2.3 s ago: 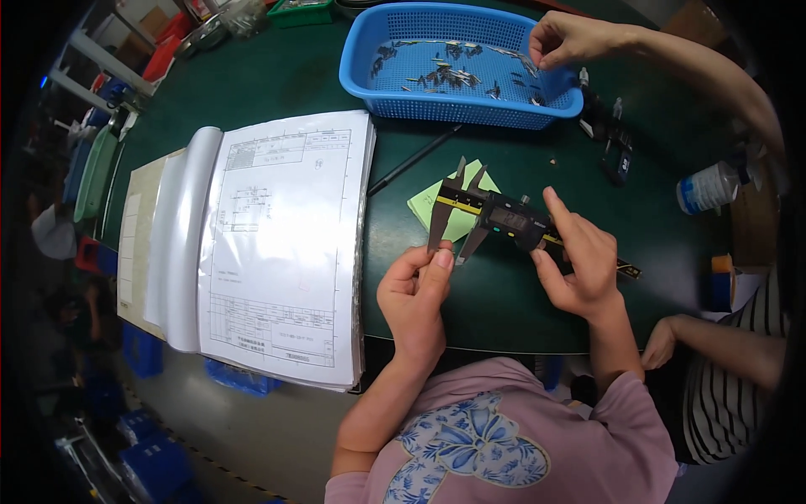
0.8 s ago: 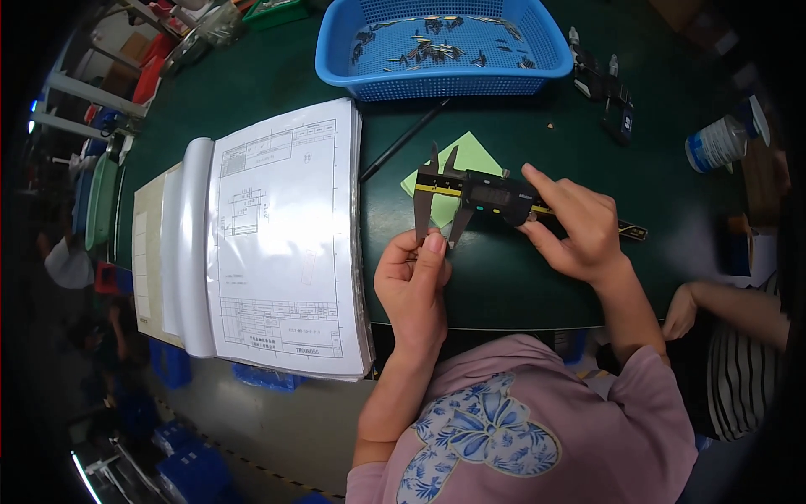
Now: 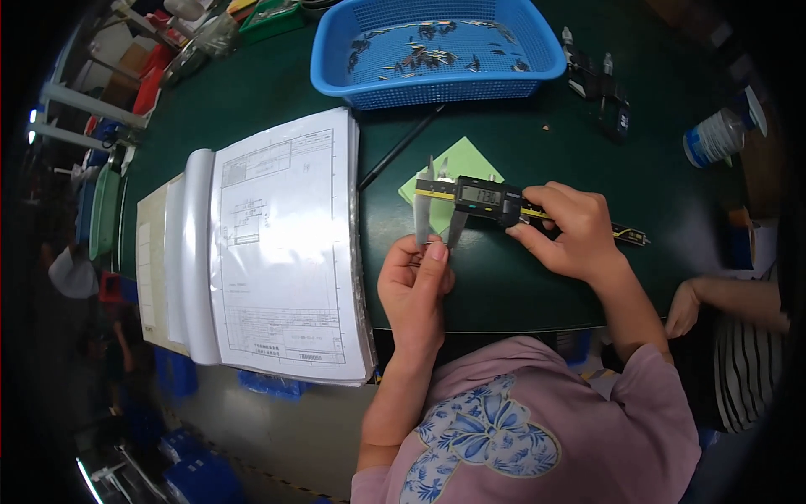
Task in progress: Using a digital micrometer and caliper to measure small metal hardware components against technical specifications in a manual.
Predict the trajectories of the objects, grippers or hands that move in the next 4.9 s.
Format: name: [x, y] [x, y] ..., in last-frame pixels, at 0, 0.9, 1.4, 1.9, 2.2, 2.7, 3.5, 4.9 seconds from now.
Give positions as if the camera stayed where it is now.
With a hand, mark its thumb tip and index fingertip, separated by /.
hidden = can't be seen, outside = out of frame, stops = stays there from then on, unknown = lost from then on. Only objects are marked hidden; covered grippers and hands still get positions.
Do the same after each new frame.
black and silver digital caliper: [486, 199] [500, 196] [510, 182] [507, 192] [502, 193] [499, 185] [501, 168] [507, 185]
small metal pin: [436, 243] [449, 241] [447, 244] [436, 243] [434, 241] [436, 222] [447, 198] [469, 221]
left hand: [438, 245]/[436, 240] [448, 242]/[449, 238] [453, 249]/[444, 241] [431, 253]/[428, 244] [432, 251]/[431, 238] [430, 225]/[434, 215] [495, 243]/[494, 198] [316, 259]/[306, 236]
right hand: [518, 229]/[531, 200] [527, 222]/[524, 182] [536, 215]/[536, 160] [531, 222]/[536, 165] [526, 224]/[532, 168] [526, 218]/[540, 183] [528, 201]/[544, 176] [528, 213]/[538, 195]

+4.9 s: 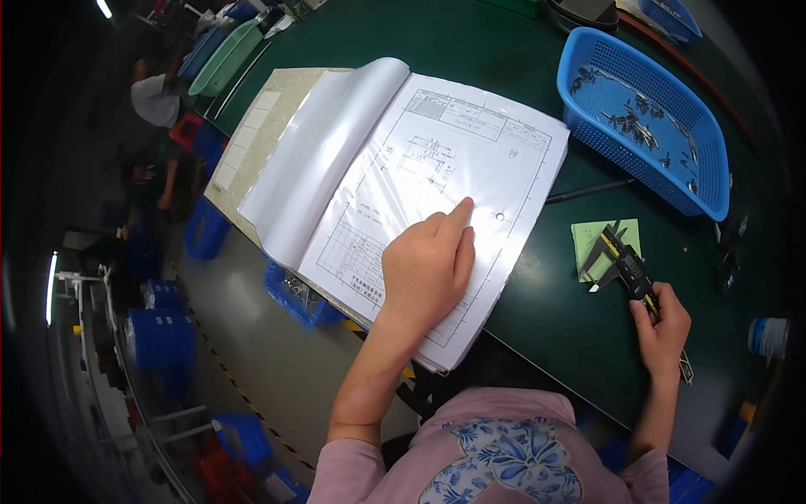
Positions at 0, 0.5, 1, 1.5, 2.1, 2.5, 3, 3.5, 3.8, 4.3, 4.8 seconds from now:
black and silver digital caliper: [632, 271] [633, 270] [633, 268] [635, 273] [639, 275] [631, 271] [633, 273] [630, 274] [629, 274] [629, 273] [649, 285]
small metal pin: [588, 280] [594, 279] [593, 281] [594, 280] [595, 281] [586, 281] [588, 284] [585, 285] [583, 286] [582, 285] [608, 294]
left hand: [464, 235]/[465, 208] [436, 227]/[429, 202] [417, 214]/[392, 184] [490, 258]/[483, 238] [494, 261]/[480, 260] [544, 284]/[535, 280] [519, 281]/[513, 274] [399, 194]/[409, 180] [393, 194]/[401, 180] [548, 285]/[537, 287] [551, 280]/[540, 280]

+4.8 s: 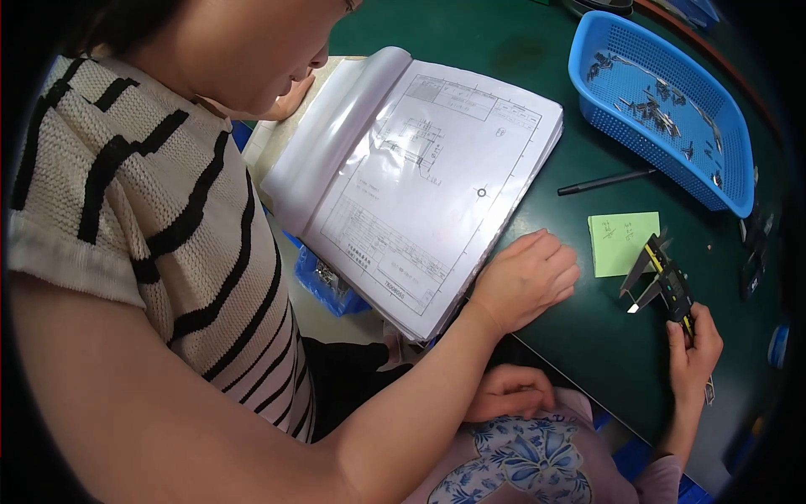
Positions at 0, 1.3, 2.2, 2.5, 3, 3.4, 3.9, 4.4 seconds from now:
small metal pin: [628, 300] [630, 311] [622, 315] [623, 313] [623, 312] [624, 313] [624, 311] [623, 298]
left hand: [566, 280]/[553, 280] [624, 321]/[626, 304] [622, 317]/[624, 310] [621, 313]/[624, 308] [623, 314]/[623, 309] [624, 315]/[624, 306] [623, 313]/[622, 306] [619, 307]/[619, 301]
right hand: [674, 325]/[685, 313] [670, 327]/[686, 311] [673, 332]/[695, 290] [672, 329]/[695, 291] [672, 330]/[688, 311] [672, 328]/[688, 312] [675, 327]/[695, 288] [684, 323]/[707, 283]

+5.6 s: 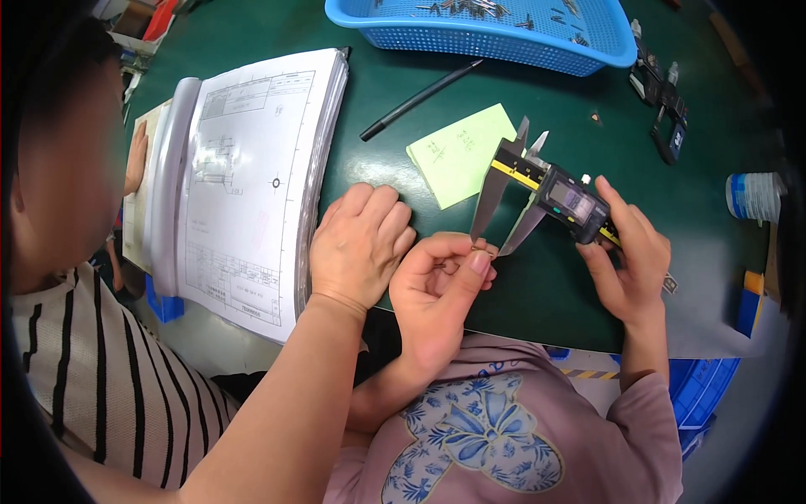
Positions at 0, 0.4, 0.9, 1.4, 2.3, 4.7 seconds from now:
small metal pin: [485, 249] [482, 253] [483, 253] [479, 255] [478, 258] [503, 243]
left hand: [479, 261]/[472, 243] [476, 264]/[469, 248] [479, 265]/[472, 249] [473, 263]/[466, 244] [474, 266]/[468, 253] [496, 250]/[497, 242]
right hand: [582, 240]/[602, 179] [580, 244]/[601, 181] [582, 244]/[601, 181] [578, 245]/[602, 180] [580, 250]/[600, 212] [589, 239]/[601, 202]

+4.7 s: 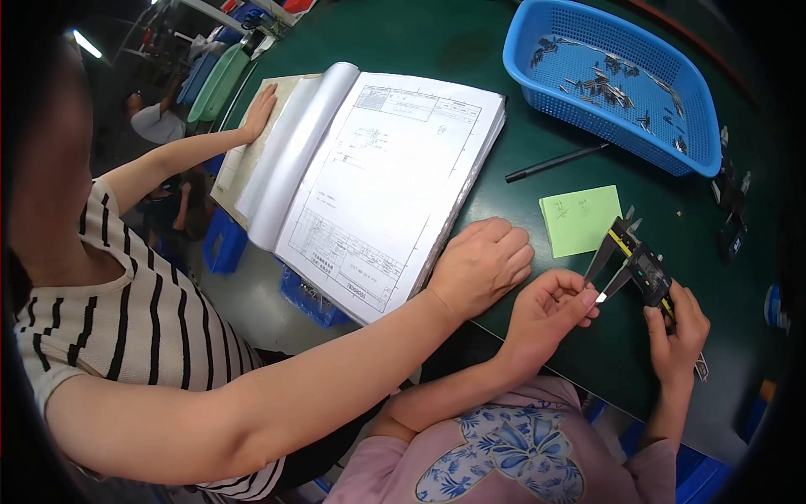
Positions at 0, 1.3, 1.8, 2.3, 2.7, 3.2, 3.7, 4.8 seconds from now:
black and silver digital caliper: [647, 275] [656, 263] stops
small metal pin: [592, 291] hidden [606, 319] [605, 325] [611, 330] hidden hidden hidden
left hand: [586, 295]/[586, 290] [594, 320]/[600, 318] [598, 331]/[606, 327] [599, 340]/[611, 315] [603, 342]/[611, 326] [606, 338]/[613, 327] [605, 334]/[611, 327] unknown
right hand: [650, 306]/[666, 278] [666, 291]/[675, 253] stops

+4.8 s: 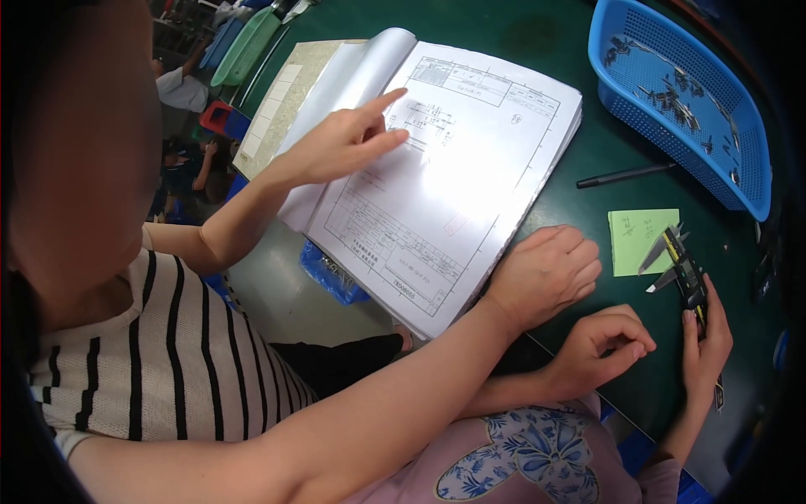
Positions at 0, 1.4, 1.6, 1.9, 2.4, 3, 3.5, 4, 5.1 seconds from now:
black and silver digital caliper: [689, 280] hidden [688, 279] [687, 278] [688, 280] [690, 280] [698, 281] [677, 321] [666, 298]

